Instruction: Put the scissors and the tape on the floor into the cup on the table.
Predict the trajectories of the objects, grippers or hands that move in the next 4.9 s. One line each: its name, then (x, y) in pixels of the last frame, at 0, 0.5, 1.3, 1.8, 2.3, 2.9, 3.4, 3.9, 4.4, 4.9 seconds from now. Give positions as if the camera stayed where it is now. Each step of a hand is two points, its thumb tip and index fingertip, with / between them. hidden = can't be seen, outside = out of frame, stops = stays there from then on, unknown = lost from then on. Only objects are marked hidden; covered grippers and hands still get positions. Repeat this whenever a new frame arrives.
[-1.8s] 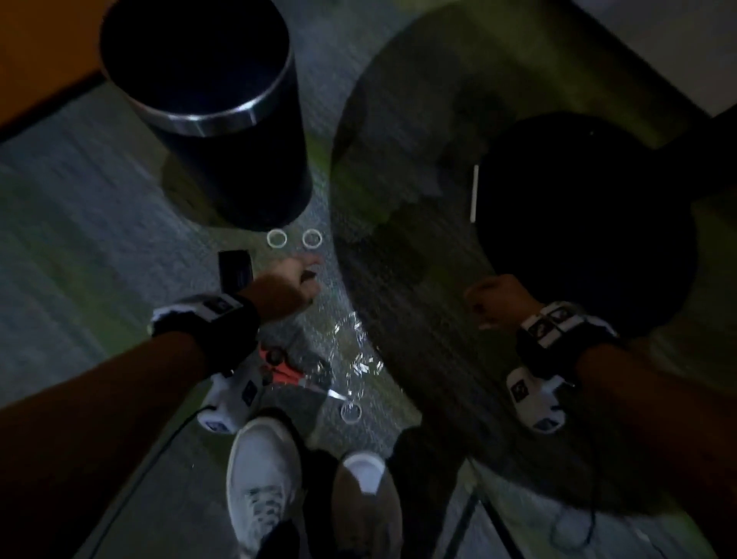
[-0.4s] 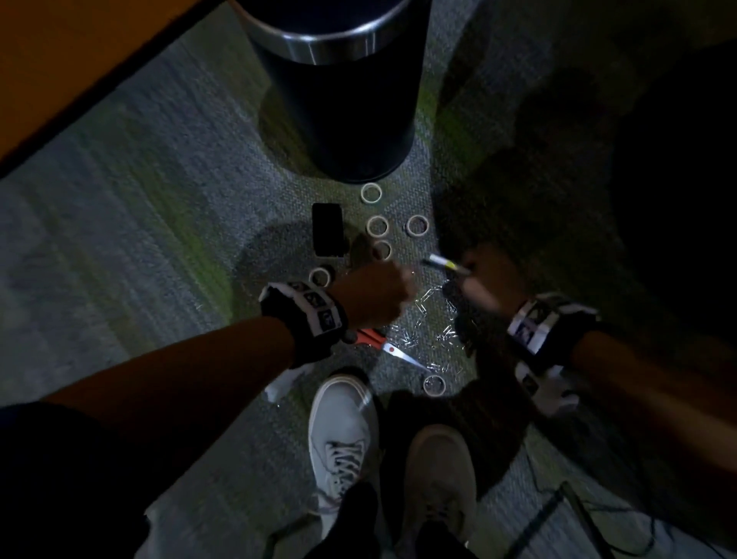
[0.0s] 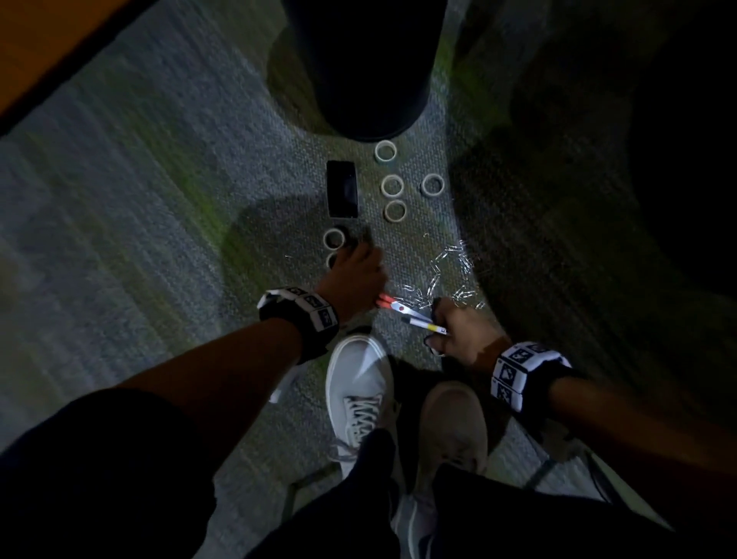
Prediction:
orange-handled scissors: (391, 304) (356, 260) outside hidden hidden hidden hidden hidden hidden hidden
white pen with yellow band: (426, 326) (412, 233) outside hidden hidden hidden hidden hidden hidden hidden
small white tape roll: (428, 281) (428, 281) (428, 281) (428, 281) (428, 281) (428, 281) (428, 281) (428, 281) (427, 275) (450, 183)
left hand: (366, 305)/(364, 293) (355, 250)/(337, 256) outside unknown
right hand: (429, 341)/(437, 323) (403, 268)/(415, 254) outside/(423, 29) unknown

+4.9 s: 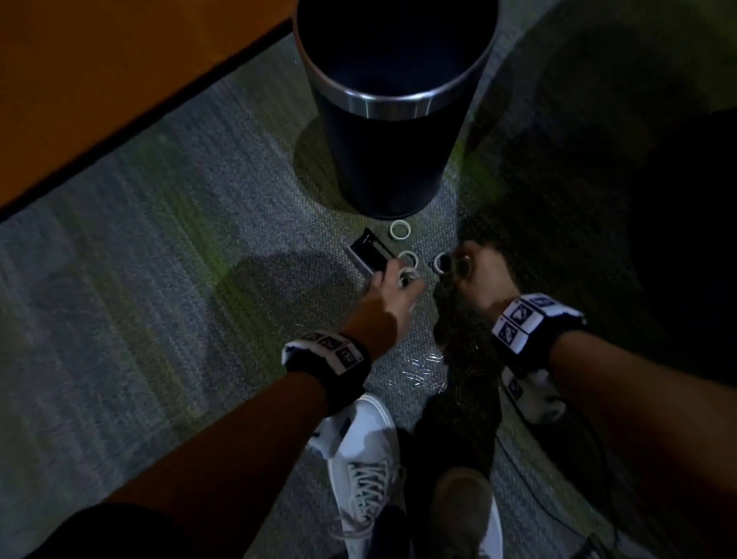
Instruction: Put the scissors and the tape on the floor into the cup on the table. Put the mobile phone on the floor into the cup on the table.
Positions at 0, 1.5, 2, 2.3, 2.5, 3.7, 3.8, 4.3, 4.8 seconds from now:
small white tape roll: (400, 229) (362, 233) (376, 145) hidden hidden hidden hidden hidden hidden
small white tape roll: (408, 260) (391, 259) (461, 198) hidden hidden hidden hidden hidden hidden
small white tape roll: (442, 264) hidden (472, 197) hidden hidden hidden hidden hidden hidden
small white tape roll: (407, 277) (373, 256) (389, 188) hidden hidden hidden hidden hidden hidden
small white tape roll: (463, 265) hidden (496, 188) hidden hidden hidden hidden hidden hidden
left hand: (401, 313)/(416, 291) (371, 265)/(374, 252) (408, 187)/(417, 170) unknown
right hand: (457, 274)/(454, 260) (391, 271)/(387, 262) (451, 215)/(452, 187) unknown

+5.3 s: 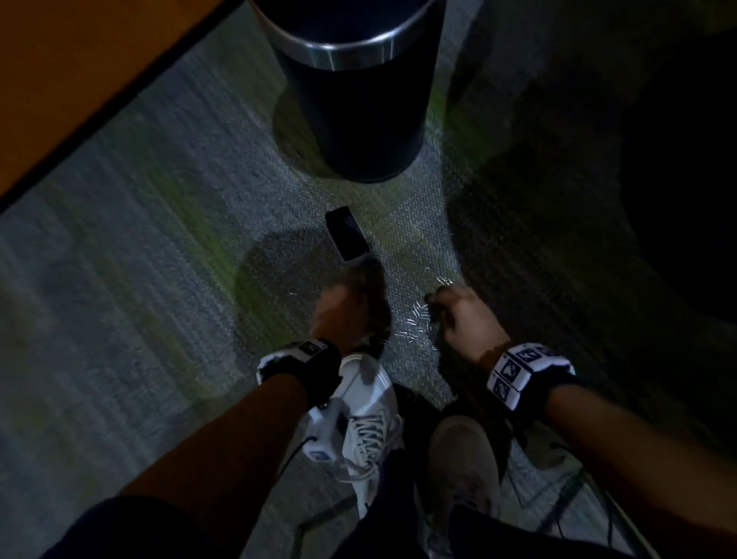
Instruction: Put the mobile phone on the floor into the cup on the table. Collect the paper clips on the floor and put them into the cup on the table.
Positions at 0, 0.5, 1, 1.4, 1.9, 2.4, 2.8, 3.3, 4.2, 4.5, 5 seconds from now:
black phone-like device: (347, 234) (344, 207) (395, 174) hidden hidden hidden hidden hidden hidden hidden hidden
left hand: (364, 291)/(361, 284) (361, 214)/(351, 228) (387, 196)/(401, 206) unknown
right hand: (448, 319)/(431, 301) (425, 249)/(414, 247) (394, 175)/(391, 176) unknown

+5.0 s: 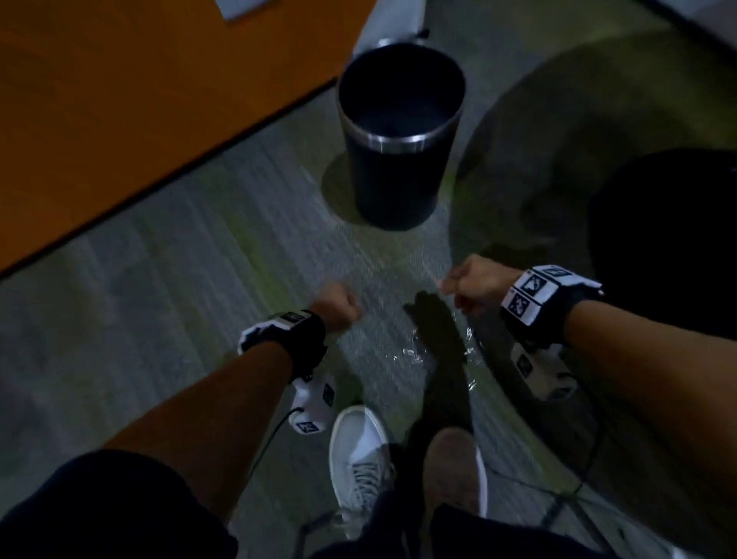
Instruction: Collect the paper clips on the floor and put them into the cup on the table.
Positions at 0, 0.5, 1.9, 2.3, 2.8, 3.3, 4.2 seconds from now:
bunch of silver paper clips: (426, 352) (426, 352) (441, 347) (430, 342) (426, 336) (414, 343) (432, 343)
left hand: (356, 313)/(353, 320) (430, 311)/(435, 281) (432, 334)/(451, 318) (387, 318)/(401, 311) (387, 331)/(391, 314) (402, 353)/(407, 339) (447, 387)/(460, 377)
right hand: (438, 285)/(453, 300) (478, 336)/(489, 317) (468, 345)/(458, 324) (469, 324)/(472, 306) (463, 339)/(452, 314) (431, 362)/(420, 337) (506, 384)/(503, 374)

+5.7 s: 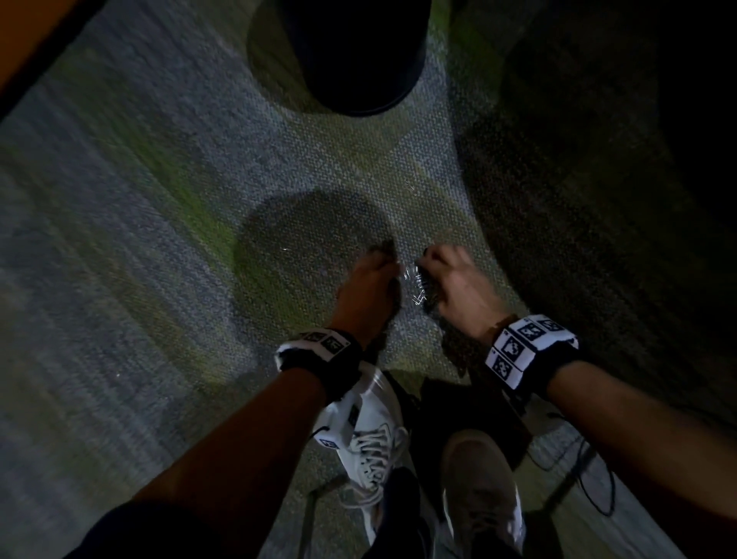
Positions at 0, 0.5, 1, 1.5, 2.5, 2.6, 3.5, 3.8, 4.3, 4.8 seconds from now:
bunch of silver paper clips: (415, 284) (432, 290) (435, 295) (431, 285) (438, 264) (450, 237) hidden hidden hidden hidden
left hand: (397, 285)/(402, 279) (400, 283)/(404, 260) (424, 326)/(427, 264) (421, 310)/(424, 266) (416, 245)/(415, 247) (419, 214)/(425, 212) unknown
right hand: (441, 302)/(421, 261) (464, 302)/(463, 272) (451, 308)/(457, 278) (435, 311)/(451, 261) (470, 253)/(466, 250) (483, 236)/(483, 228) unknown

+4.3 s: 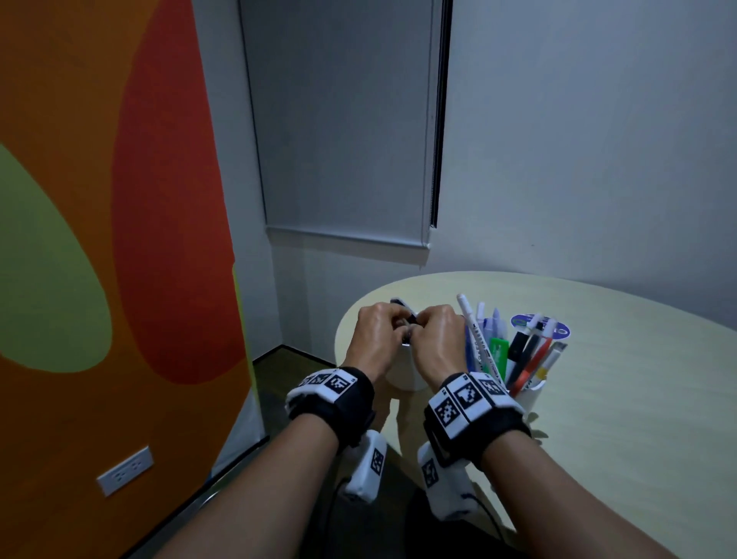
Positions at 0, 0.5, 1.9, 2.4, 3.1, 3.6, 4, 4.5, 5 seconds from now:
bunch of silver paper clips: (408, 327) hidden outside outside outside outside (352, 368) (397, 309) (386, 311)
left hand: (408, 330)/(416, 321) (302, 361)/(308, 362) outside outside outside (261, 553)/(262, 548) (345, 363)/(344, 356) (389, 319)/(392, 315) (352, 316)/(357, 309)
right hand: (417, 331)/(409, 334) (307, 359)/(300, 356) outside outside outside outside (357, 374)/(353, 372) (407, 315)/(400, 318) (390, 307)/(394, 307)

